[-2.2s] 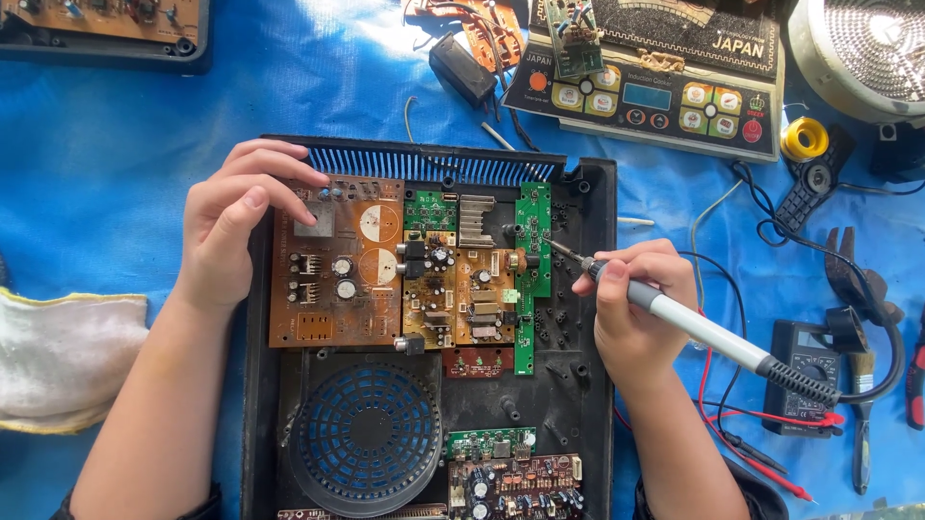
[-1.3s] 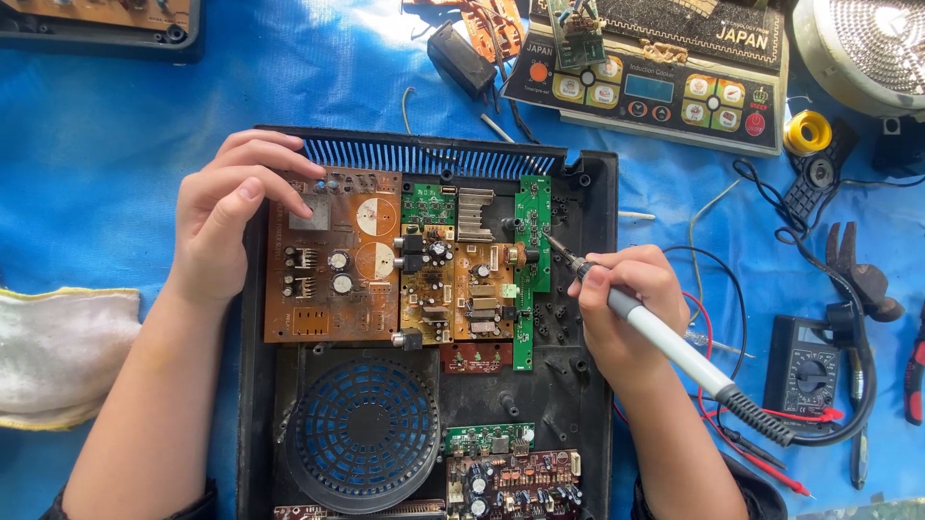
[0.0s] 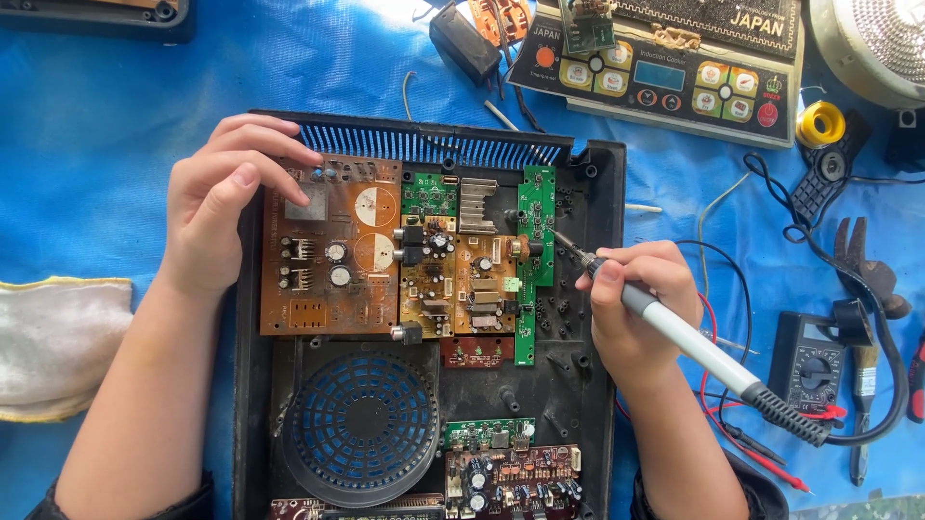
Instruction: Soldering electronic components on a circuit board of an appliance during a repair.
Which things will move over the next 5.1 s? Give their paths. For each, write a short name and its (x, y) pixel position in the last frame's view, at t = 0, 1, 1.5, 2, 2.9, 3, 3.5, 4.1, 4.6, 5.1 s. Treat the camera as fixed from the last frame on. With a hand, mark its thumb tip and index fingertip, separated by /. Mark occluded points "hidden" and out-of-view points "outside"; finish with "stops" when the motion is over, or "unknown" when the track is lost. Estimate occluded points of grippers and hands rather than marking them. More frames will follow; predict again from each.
white and gray soldering iron: (685, 337) (682, 337) (683, 336) (671, 333) (670, 331) (668, 333) (662, 323) (665, 323) (668, 330) (660, 326)

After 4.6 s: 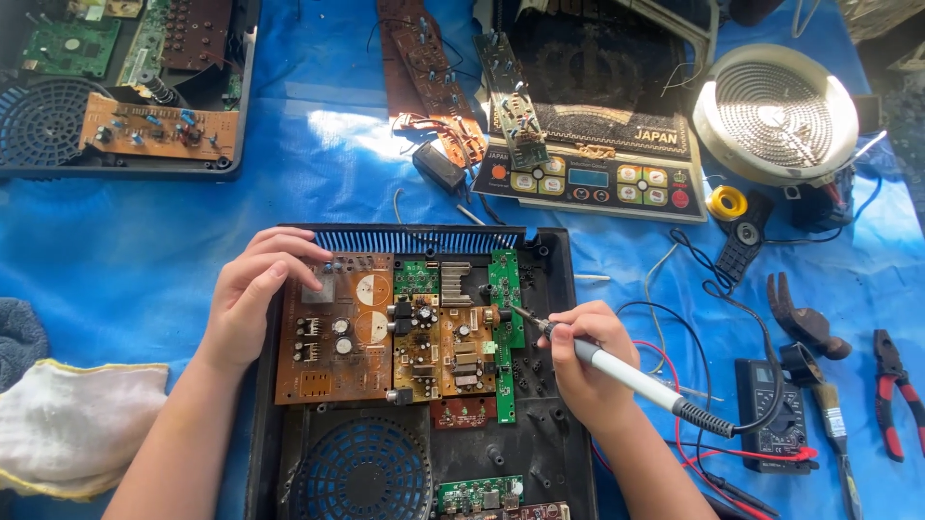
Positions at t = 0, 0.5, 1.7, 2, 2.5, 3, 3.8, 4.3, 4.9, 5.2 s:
white and gray soldering iron: (617, 370) (610, 367) (613, 364) (614, 364) (614, 364) (619, 360) (627, 348) (631, 355) (629, 376) (626, 375)

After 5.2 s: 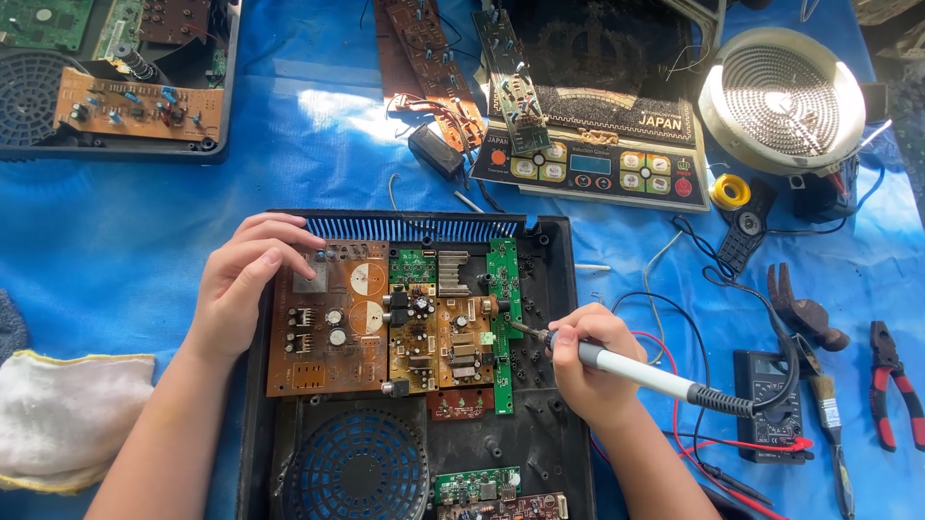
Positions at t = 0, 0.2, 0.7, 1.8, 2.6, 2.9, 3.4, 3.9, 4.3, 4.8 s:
white and gray soldering iron: (626, 367) (627, 367) (629, 368) (639, 358) (631, 358) (633, 360) (640, 357) (640, 355) (642, 339) (639, 335)

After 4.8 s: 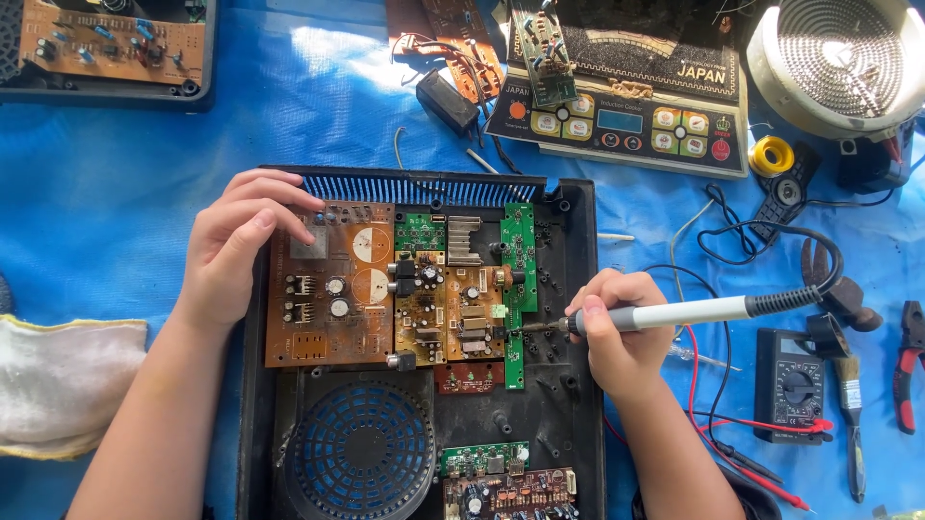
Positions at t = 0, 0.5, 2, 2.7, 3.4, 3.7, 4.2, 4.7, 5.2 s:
white and gray soldering iron: (666, 315) (664, 320) (671, 323) (672, 324) (674, 326) (675, 326) (678, 331) (665, 341) (642, 345)
right hand: (588, 295)/(595, 315) (587, 298)/(594, 316) (593, 301)/(599, 316) (594, 301)/(601, 316) (595, 304)/(601, 319) (595, 304)/(602, 319) (602, 305)/(610, 323) (581, 320)/(587, 334) (556, 322)/(563, 333)

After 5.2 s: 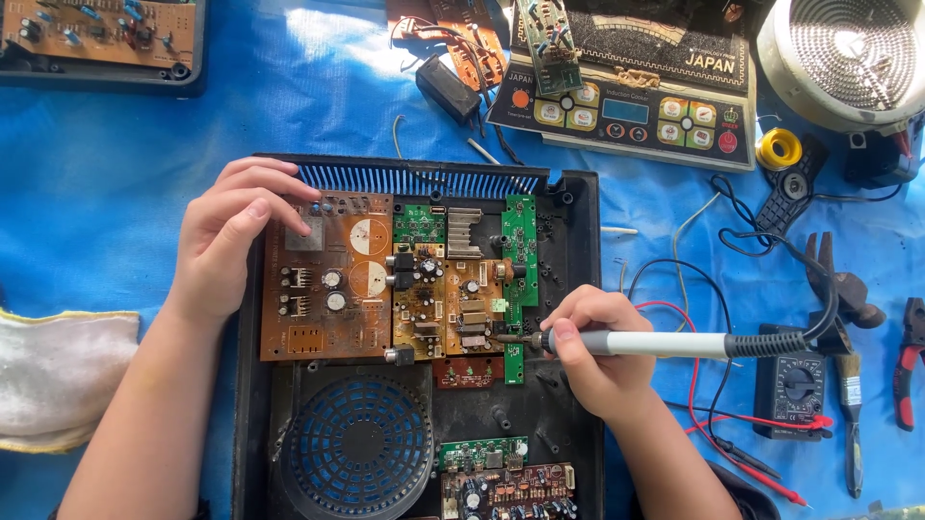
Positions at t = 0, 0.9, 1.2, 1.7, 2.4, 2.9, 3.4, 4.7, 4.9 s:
white and gray soldering iron: (645, 342) (634, 349) (634, 347) (640, 347) (630, 364) (638, 386) (655, 367) (686, 372) (600, 413)
right hand: (557, 318)/(565, 329) (543, 323)/(555, 336) (545, 321)/(556, 332) (551, 319)/(563, 332) (538, 334)/(554, 343) (550, 344)/(565, 357) (565, 332)/(577, 343) (602, 344)/(615, 334) (519, 387)/(528, 373)

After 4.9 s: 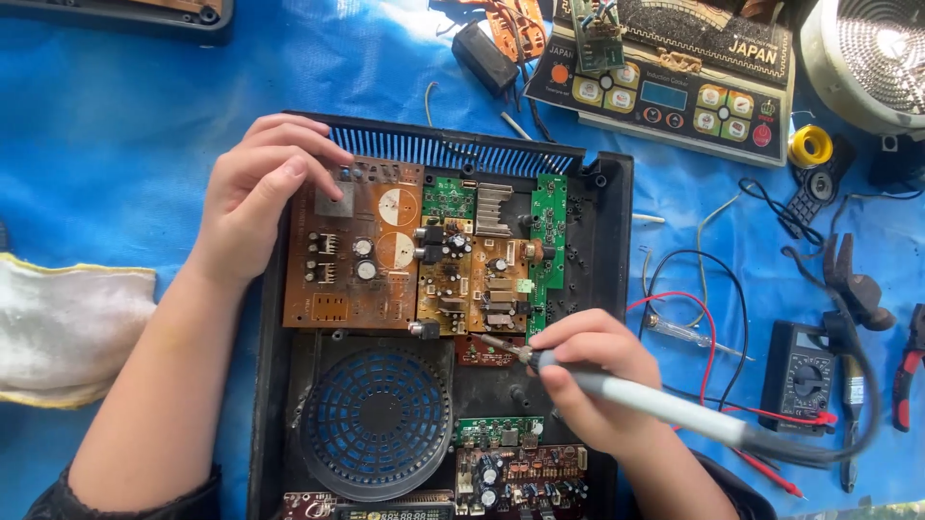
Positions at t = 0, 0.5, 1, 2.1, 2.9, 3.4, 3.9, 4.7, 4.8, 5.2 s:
white and gray soldering iron: (636, 397) (605, 401) (609, 405) (606, 408) (624, 397) (630, 396) (612, 410) (612, 404) stops
left hand: (302, 159)/(337, 196) (301, 159)/(338, 198) (301, 159)/(338, 199) (301, 159)/(339, 198) (312, 179)/(345, 216) stops
right hand: (553, 367)/(561, 355) (516, 369)/(529, 361) (520, 378)/(531, 367) (517, 376)/(529, 369) (538, 367)/(546, 361) (543, 362)/(554, 351) (525, 373)/(538, 360) (524, 378)/(536, 361) stops

